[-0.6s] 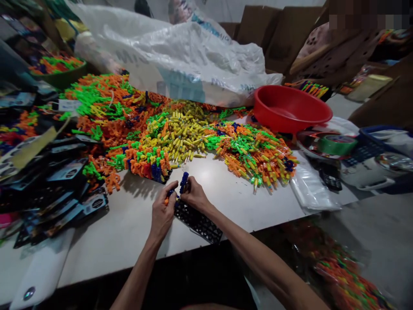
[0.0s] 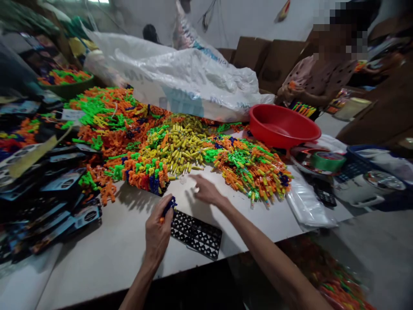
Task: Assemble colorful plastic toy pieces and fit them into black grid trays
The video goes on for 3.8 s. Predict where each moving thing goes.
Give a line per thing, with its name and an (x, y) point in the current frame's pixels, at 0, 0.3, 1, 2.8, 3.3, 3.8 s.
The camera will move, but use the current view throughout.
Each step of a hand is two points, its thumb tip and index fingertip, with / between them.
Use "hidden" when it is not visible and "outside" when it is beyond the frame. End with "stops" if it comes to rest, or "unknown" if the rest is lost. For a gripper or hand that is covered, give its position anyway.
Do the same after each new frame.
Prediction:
orange plastic toy pieces: hidden hidden (202, 190) (214, 185) (187, 200) (182, 218)
right hand: (198, 191)/(193, 176) (214, 175)/(212, 166) (211, 199)/(208, 194) (195, 217)/(192, 213) (192, 213)/(191, 203) (178, 225)/(177, 218)

